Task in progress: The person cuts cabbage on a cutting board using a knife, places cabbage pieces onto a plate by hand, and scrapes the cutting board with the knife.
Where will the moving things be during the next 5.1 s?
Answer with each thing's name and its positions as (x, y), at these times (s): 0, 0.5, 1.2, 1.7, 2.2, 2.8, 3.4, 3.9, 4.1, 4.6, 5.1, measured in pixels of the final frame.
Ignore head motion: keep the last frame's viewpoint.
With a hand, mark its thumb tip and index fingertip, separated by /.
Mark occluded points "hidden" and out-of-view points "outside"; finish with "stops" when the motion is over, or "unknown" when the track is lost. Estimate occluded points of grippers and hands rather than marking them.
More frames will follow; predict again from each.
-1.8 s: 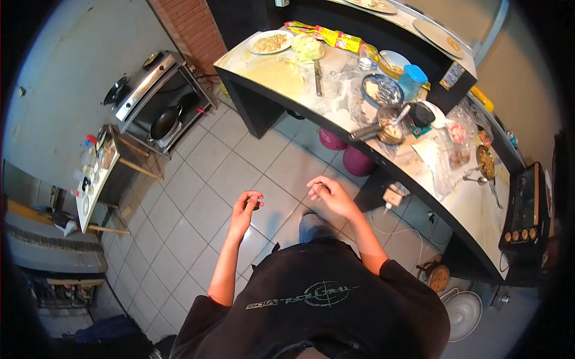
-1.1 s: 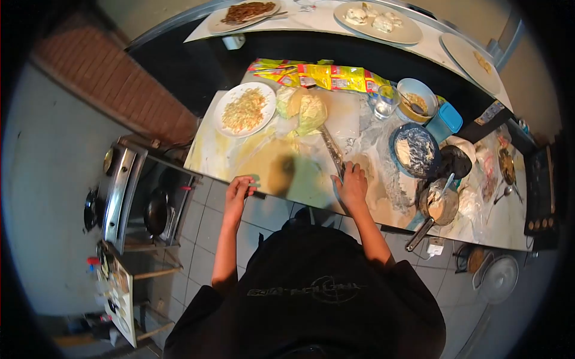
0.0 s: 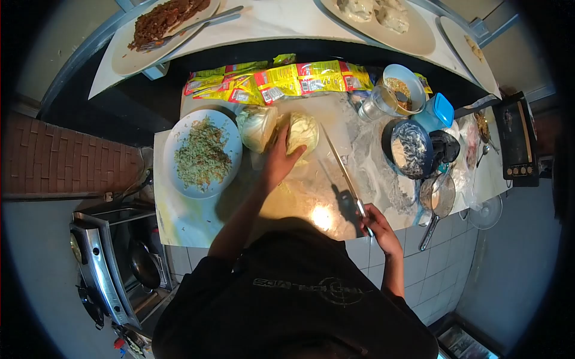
long kitchen knife: (346, 178) (348, 147) (331, 123) (334, 128) (339, 129) (338, 127) (338, 129) (338, 132) (330, 137) stops
leafy cabbage chunk: (302, 135) (318, 137) stops
left hand: (304, 144)/(288, 118) (312, 142)/(318, 118) (317, 131)/(313, 119) (327, 106)/(320, 95) (362, 95)/(351, 92) (357, 92)/(347, 94) (354, 90)/(342, 97) (348, 96)/(336, 101) (334, 107)/(331, 104) (334, 108)/(332, 105) (331, 81)/(329, 85)
right hand: (365, 212)/(359, 214) (358, 177)/(353, 185) (342, 162)/(348, 163) (340, 161)/(348, 162) (339, 163)/(348, 164) (340, 163)/(348, 165) (340, 163)/(348, 162) (337, 165)/(346, 161) (331, 170)/(340, 169) (327, 172)/(336, 173) (334, 163)/(341, 162)

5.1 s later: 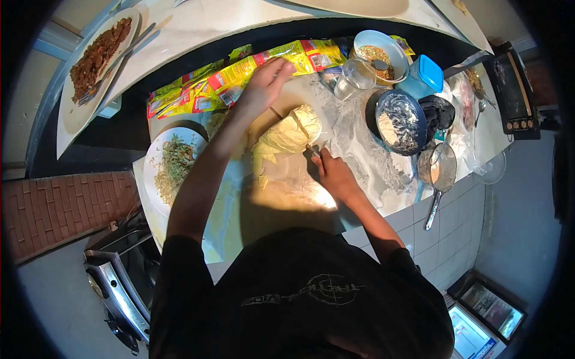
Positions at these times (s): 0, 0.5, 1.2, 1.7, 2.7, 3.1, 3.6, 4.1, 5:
long kitchen knife: (297, 132) (309, 135) (349, 163) (349, 150) (314, 76) (316, 71) (303, 123) (295, 140) (263, 143)
leafy cabbage chunk: (289, 133) (289, 133) (289, 133) (289, 133) (290, 127) (302, 110) (292, 110) stops
pale cabbage chunk: (220, 127) (220, 127) (220, 127) (220, 127) (220, 127) (220, 127) (220, 127) (242, 133) (254, 146)
left hand: (290, 69)/(290, 72) (246, 185)/(237, 175) (264, 158)/(256, 152) (270, 147)/(260, 128) (294, 139)/(261, 121) (307, 111)/(275, 86) (264, 140)/(222, 114) (246, 142)/(234, 117) (262, 157)/(242, 130)
right hand: (315, 157)/(323, 153) (331, 170)/(339, 175) (357, 193)/(364, 191) (354, 185)/(360, 182) (313, 109)/(314, 105) (320, 103)/(325, 98) (320, 148)/(328, 142) (310, 180)/(318, 175) (283, 181)/(291, 180)

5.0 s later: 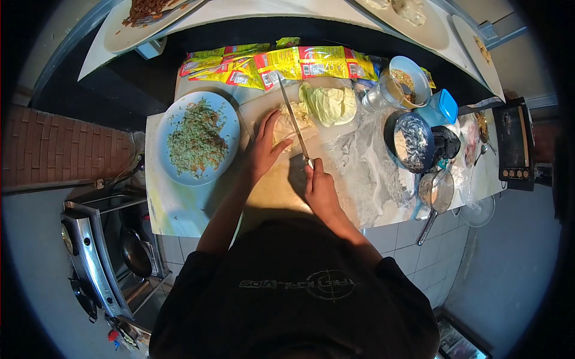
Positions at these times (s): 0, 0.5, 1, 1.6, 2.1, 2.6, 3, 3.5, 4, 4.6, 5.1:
long kitchen knife: (296, 126) (294, 126) (291, 123) (290, 122) (291, 128) (292, 123) (301, 140) (300, 143) (303, 141) (297, 144) (298, 140)
left hand: (291, 139)/(279, 109) (289, 137)/(278, 110) (289, 136)/(276, 110) (289, 78)/(283, 59) (315, 79)/(308, 78) (315, 76)/(308, 77) (309, 99)/(296, 99) (298, 91)/(293, 94) (299, 84)/(297, 81) (297, 89)/(295, 90) (290, 95)/(293, 96)
right hand: (305, 165)/(313, 167) (304, 164)/(312, 164) (299, 157)/(309, 156) (298, 155)/(307, 156) (297, 155)/(308, 156) (296, 151)/(306, 153) (317, 162)/(327, 160) (322, 162)/(331, 156) (319, 157)/(327, 152) (313, 162)/(323, 159) (316, 158)/(323, 155)

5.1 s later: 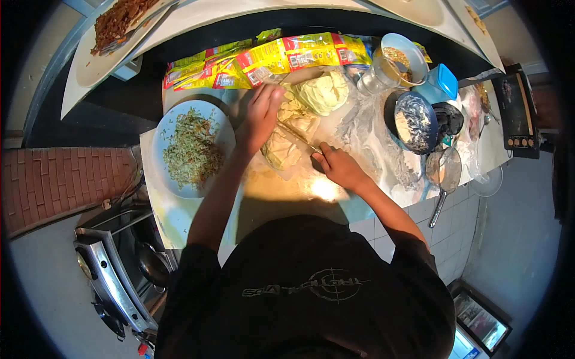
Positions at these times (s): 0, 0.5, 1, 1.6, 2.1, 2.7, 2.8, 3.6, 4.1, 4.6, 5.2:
long kitchen knife: (296, 136) (346, 144) (361, 143) (368, 179) stops
leafy cabbage chunk: (323, 93) (323, 93) (323, 93) (327, 107) (327, 110) (329, 110) (329, 108) (333, 107) (327, 104) (318, 95) (179, 144)
rounded cabbage wedge: hidden hidden hidden (348, 111) (366, 115) (353, 119) (352, 118) (354, 111) (356, 115) (360, 119) (339, 124)
left hand: (280, 93)/(283, 93) (275, 189)/(257, 174) (290, 171)/(256, 146) (272, 171)/(244, 148) (270, 170)/(245, 149) (275, 177)/(254, 155) (284, 175)/(266, 151) (343, 121)/(338, 94) (335, 116)/(327, 89) (321, 96)/(312, 71) (185, 153)/(165, 124)
right hand: (316, 153)/(323, 148) (358, 183)/(363, 180) (367, 171)/(378, 167) (336, 123)/(346, 83) (351, 118)/(366, 91) (343, 129)/(347, 87) (342, 131)/(340, 88) (344, 126)/(340, 99) (345, 126)/(346, 102) (353, 129)/(354, 104) (339, 117)/(338, 95)

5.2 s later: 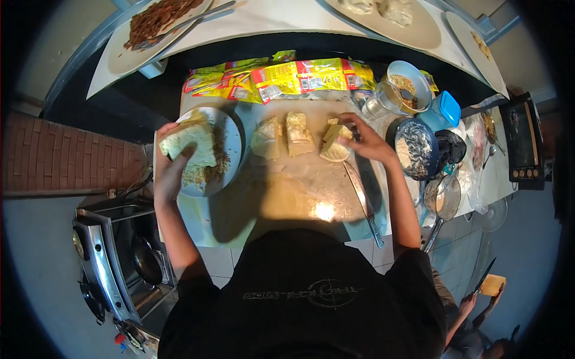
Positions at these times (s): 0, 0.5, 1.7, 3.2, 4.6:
leafy cabbage chunk: (190, 142) (168, 158) (170, 164) stops
rounded cabbage wedge: (336, 142) (332, 145) (332, 145) (331, 130) (330, 130)
left hand: (193, 149)/(179, 121) (170, 157)/(157, 138) (158, 192)/(145, 190) (274, 160)/(246, 133) (223, 199)/(220, 190)
right hand: (338, 136)/(340, 116) (327, 115)/(330, 109) (278, 145)/(275, 129) (327, 147)/(334, 112) (321, 192)/(315, 179)

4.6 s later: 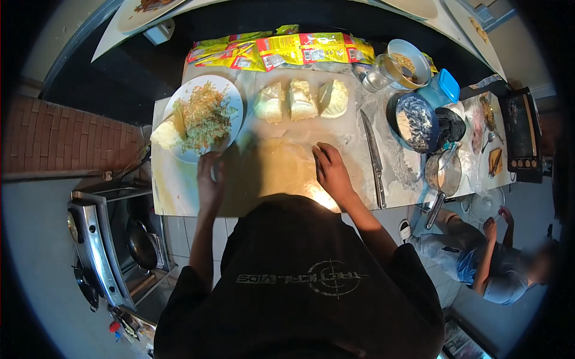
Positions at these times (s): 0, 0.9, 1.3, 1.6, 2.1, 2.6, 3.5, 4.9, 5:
rounded cabbage wedge: (333, 99) (333, 99) (333, 99) (333, 99) (333, 99) (333, 99) (328, 84) (328, 91) (328, 91)
left hand: (223, 162)/(219, 152) (223, 183)/(218, 173) (250, 168)/(237, 149) (262, 167)/(251, 150) (276, 173)/(278, 162) (259, 146)/(260, 144) (256, 137)/(259, 135) (232, 136)/(235, 134) (232, 137)/(235, 134)
right hand: (323, 157)/(317, 143) (291, 176)/(279, 161) (268, 167)/(259, 156) (289, 174)/(280, 164) (302, 176)/(295, 167) (334, 109)/(353, 89) (325, 90)/(340, 67) (310, 87)/(312, 64) (310, 88)/(315, 59)

